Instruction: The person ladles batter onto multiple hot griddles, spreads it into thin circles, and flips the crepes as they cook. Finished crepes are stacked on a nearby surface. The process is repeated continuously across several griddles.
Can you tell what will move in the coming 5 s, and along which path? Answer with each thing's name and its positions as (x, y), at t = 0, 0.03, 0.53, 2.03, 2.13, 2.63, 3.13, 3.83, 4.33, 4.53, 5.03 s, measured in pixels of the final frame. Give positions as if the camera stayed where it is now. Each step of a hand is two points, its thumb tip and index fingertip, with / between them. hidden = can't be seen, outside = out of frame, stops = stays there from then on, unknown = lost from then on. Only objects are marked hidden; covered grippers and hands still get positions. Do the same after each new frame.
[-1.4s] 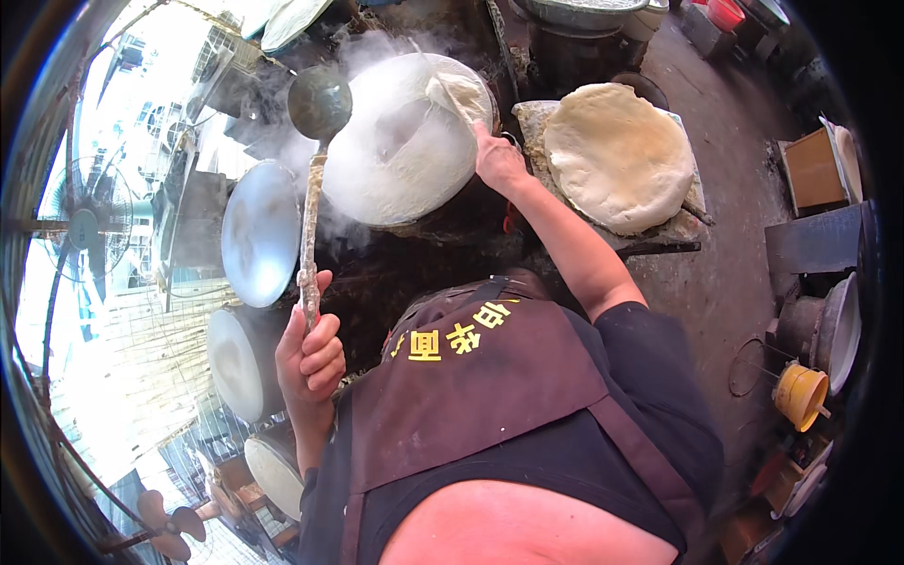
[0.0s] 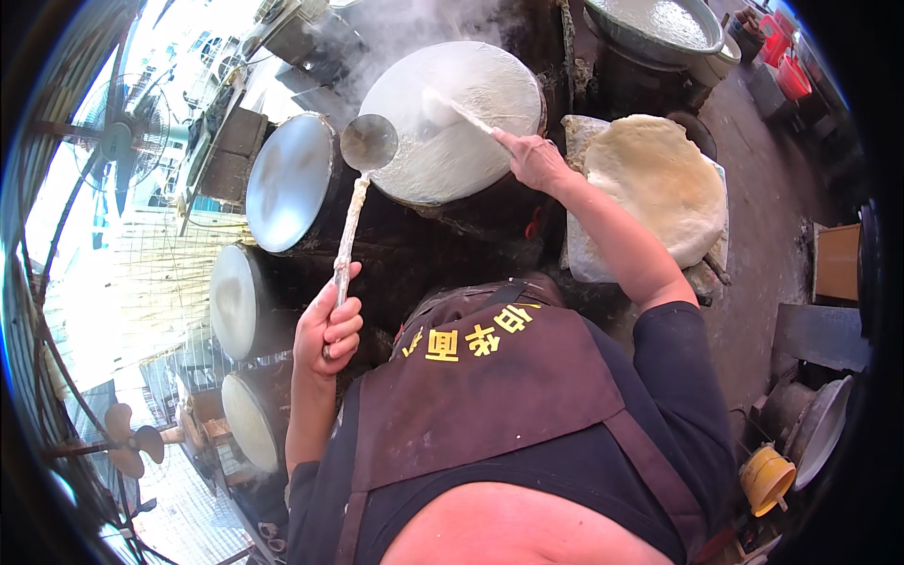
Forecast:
long-handled metal ladle: (353, 219) (353, 217) (374, 162) (326, 388) (328, 432) (502, 526) (482, 518) (479, 533) (480, 537) (492, 518) (497, 523)
long flat spreader stick: (477, 121) (476, 129) (476, 176) (364, 232) (352, 281) (361, 412) (375, 476) (416, 428) (431, 389) (437, 403) (424, 412)
left hand: (328, 288)/(355, 268) (330, 282)/(357, 263) (377, 203)/(383, 190) (353, 422)/(354, 401) (361, 460)/(356, 439) (518, 518)/(512, 521) (525, 517)/(507, 524) (532, 531)/(548, 529) (517, 545)/(506, 533) (524, 532)/(513, 517) (523, 532)/(515, 519)
right hand: (516, 150)/(498, 132) (519, 155)/(499, 137) (508, 233)/(507, 199) (443, 263)/(419, 240) (436, 290)/(409, 274) (416, 388)/(390, 389) (407, 443)/(386, 454) (439, 376)/(421, 389) (464, 359)/(449, 363) (468, 373)/(453, 377) (459, 391)/(442, 394)

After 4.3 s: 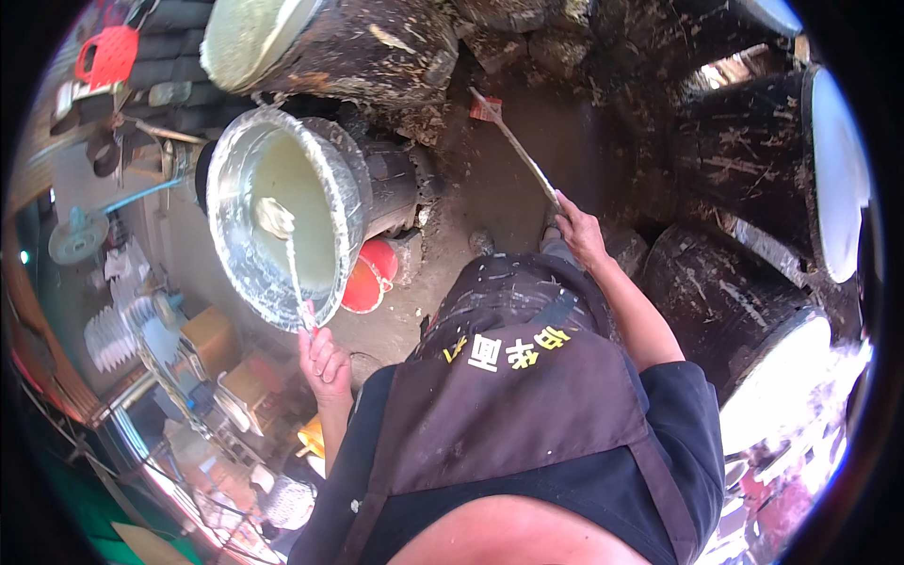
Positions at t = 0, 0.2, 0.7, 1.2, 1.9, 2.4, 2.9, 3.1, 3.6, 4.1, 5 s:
long-handled metal ladle: (292, 264) (320, 255) (312, 254) (307, 253) (315, 255) (306, 263) (336, 263) (325, 272) (298, 223) stops
long flat spreader stick: (520, 150) (490, 144) (471, 109) (466, 108) (469, 118) (529, 142) (539, 158) (530, 165) (281, 206) (328, 272) (317, 278)
large round cooked crepe: (251, 31) (251, 31) (251, 31) (251, 31) (251, 31) (251, 31) (251, 31) (251, 31) (251, 31) (251, 31) (254, 10)
left hand: (299, 333)/(309, 305) (313, 317)/(330, 294) (310, 309)/(325, 286) (307, 308)/(322, 286) (314, 306)/(328, 284) (322, 303)/(323, 289) (340, 298)/(331, 280) (333, 314)/(323, 293) (295, 259)/(311, 251) (308, 264)/(325, 269) (302, 263)/(324, 276)
right hand: (556, 219)/(556, 193) (531, 206)/(529, 181) (499, 167)/(498, 144) (495, 170)/(495, 149) (494, 173)/(496, 153) (573, 226)/(573, 201) (592, 243)/(592, 216) (584, 258)/(581, 229) (365, 239)/(335, 219) (298, 73)/(269, 70) (332, 24)/(332, 28)

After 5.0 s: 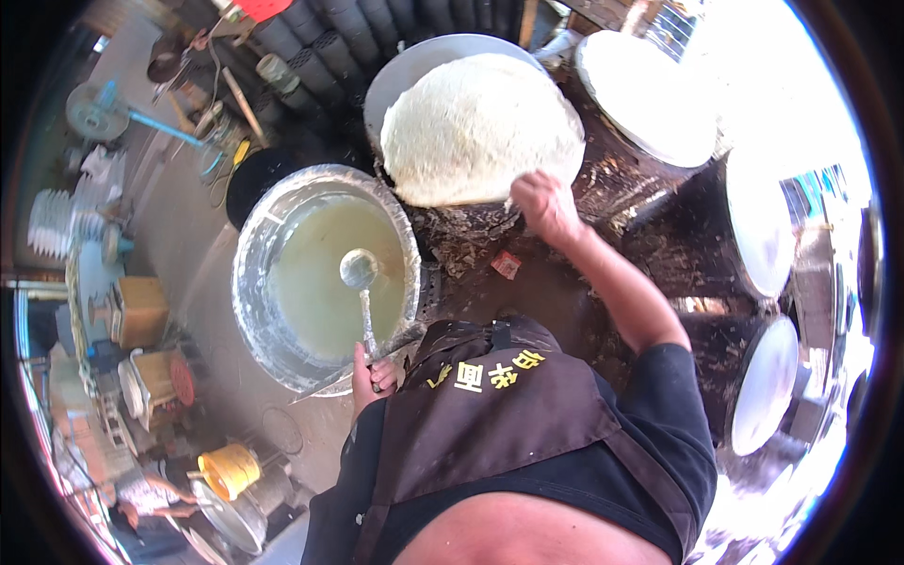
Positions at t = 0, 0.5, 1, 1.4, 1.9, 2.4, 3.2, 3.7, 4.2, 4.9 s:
long-handled metal ladle: (366, 314) (351, 287) (356, 287) (353, 303) (348, 324) (344, 345) (369, 338) (361, 292) (358, 381) (291, 369)
long flat spreader stick: (364, 363) (326, 319) hidden hidden hidden (355, 358) (425, 319) (437, 328) (444, 373) (383, 346)
large round cooked crepe: (480, 130) (568, 392) (599, 546) (523, 545) (524, 542) outside hidden hidden hidden hidden
left hand: (354, 343)/(373, 364) (329, 293)/(335, 322) (365, 259)/(363, 288) (395, 268)/(390, 298) (401, 276)/(395, 307) (339, 317)/(340, 345) (351, 364)/(350, 341) (335, 328)/(343, 307) (335, 414)/(359, 410) (297, 412)/(300, 397)
right hand: (522, 196)/(519, 198) (577, 410)/(578, 413) outside outside outside (558, 524)/(565, 523) (447, 380)/(452, 361) (461, 412)/(466, 384) (503, 435)/(496, 412) (442, 389)/(425, 361)

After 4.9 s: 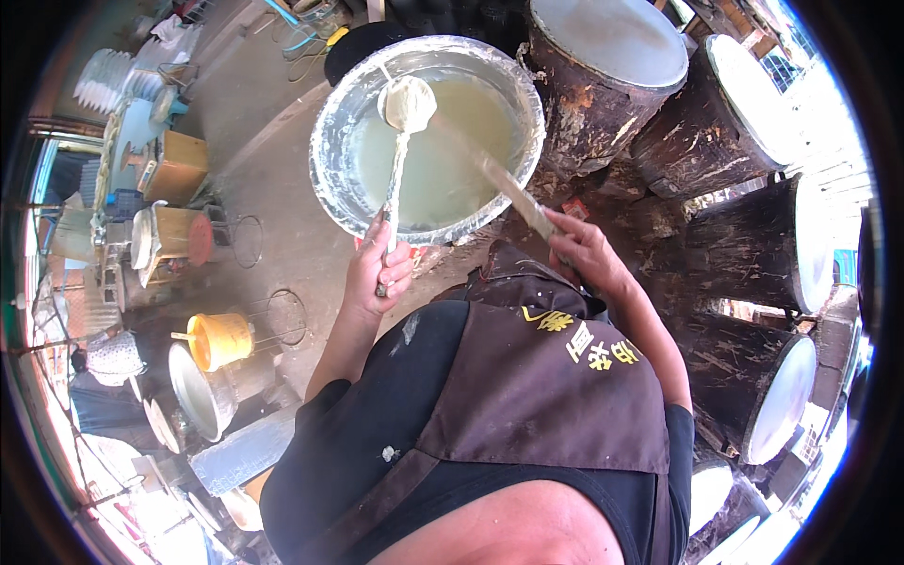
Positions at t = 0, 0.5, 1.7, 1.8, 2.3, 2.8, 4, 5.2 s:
long-handled metal ladle: (397, 169) (495, 99) outside (625, 1) outside (392, 27) (410, 25) (409, 56)
long flat spreader stick: (506, 184) (584, 131) (682, 75) (668, 51) (671, 52) (641, 36) (613, 21) (619, 23)
left hand: (379, 224)/(391, 207) (460, 132)/(479, 121) (604, 13)/outside (607, 21)/(601, 6) outside (384, 96)/(404, 78) (449, 116)/(447, 91) (474, 162)/(468, 133)
right hand: (553, 246)/(542, 215) (622, 221)/(623, 185) (687, 136)/(692, 109) (682, 117)/(683, 91) (669, 108)/(676, 91) (657, 86)/(655, 64) (659, 66)/(645, 46) (674, 51)/(658, 39)

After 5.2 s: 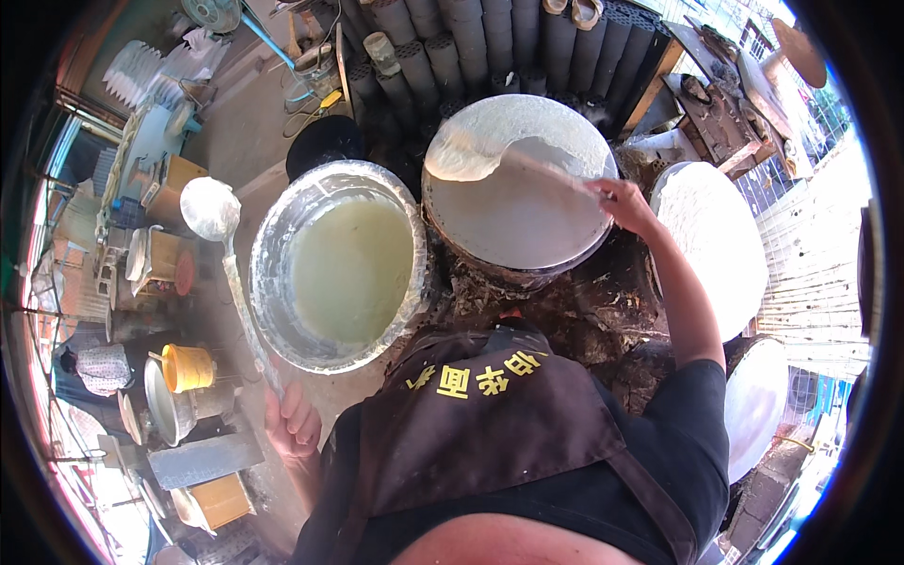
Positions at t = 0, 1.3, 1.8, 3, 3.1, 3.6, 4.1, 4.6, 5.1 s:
long-handled metal ladle: (237, 294) (254, 295) (255, 260) (292, 267) (297, 272) (298, 267) (296, 249) (301, 255) (327, 250)
long flat spreader stick: (534, 164) (534, 176) (546, 203) (523, 266) (546, 260) (568, 239) (588, 164) (606, 179) (572, 172)
left hand: (264, 390)/(276, 356) (279, 403)/(292, 365) (265, 366)/(284, 332) (275, 340)/(302, 318) (282, 343)/(309, 321) (283, 345)/(310, 322) (278, 354)/(307, 326) (283, 364)/(313, 334) (295, 363)/(329, 332)
right hand: (602, 197)/(583, 182) (619, 203)/(604, 195) (577, 314)/(580, 275) (539, 348)/(547, 323) (560, 345)/(568, 321) (592, 311)/(592, 289) (613, 230)/(609, 210) (602, 253)/(609, 227) (586, 240)/(582, 206)

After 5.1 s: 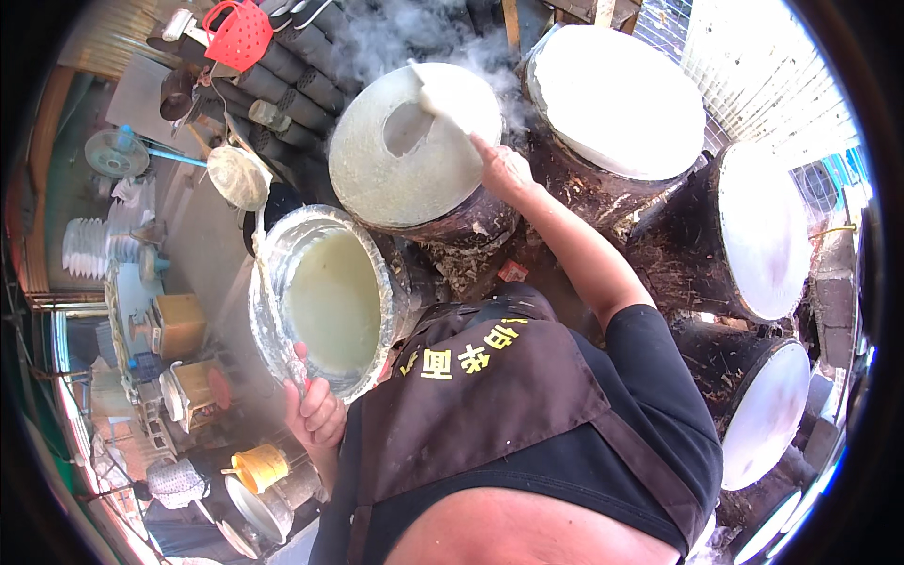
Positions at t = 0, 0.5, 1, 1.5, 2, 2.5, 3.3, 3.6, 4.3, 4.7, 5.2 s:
long-handled metal ladle: (266, 280) (273, 277) (277, 291) (279, 294) (323, 276) (353, 202) (247, 269) (290, 308) (364, 330) (359, 311) (376, 353)
long flat spreader stick: (449, 110) (458, 117) (457, 121) (422, 140) (456, 144) (474, 168) (406, 223) (477, 213) (446, 199) (430, 239) (453, 273)
left hand: (283, 382)/(299, 345) (288, 382)/(306, 345) (296, 394)/(313, 357) (299, 400)/(318, 362) (320, 352)/(340, 324) (365, 230)/(365, 226) (252, 319)/(267, 292) (294, 341)/(304, 330) (366, 358)/(364, 347) (355, 359)/(349, 339) (375, 385)/(387, 375)
right hand: (498, 158)/(478, 133) (502, 163)/(482, 139) (498, 171)/(479, 145) (480, 162)/(451, 145) (537, 169)/(506, 153) (499, 241)/(502, 211) (490, 277)/(464, 249) (520, 279)/(516, 257) (498, 274)/(483, 244) (483, 319)/(470, 286) (529, 351)/(514, 317)

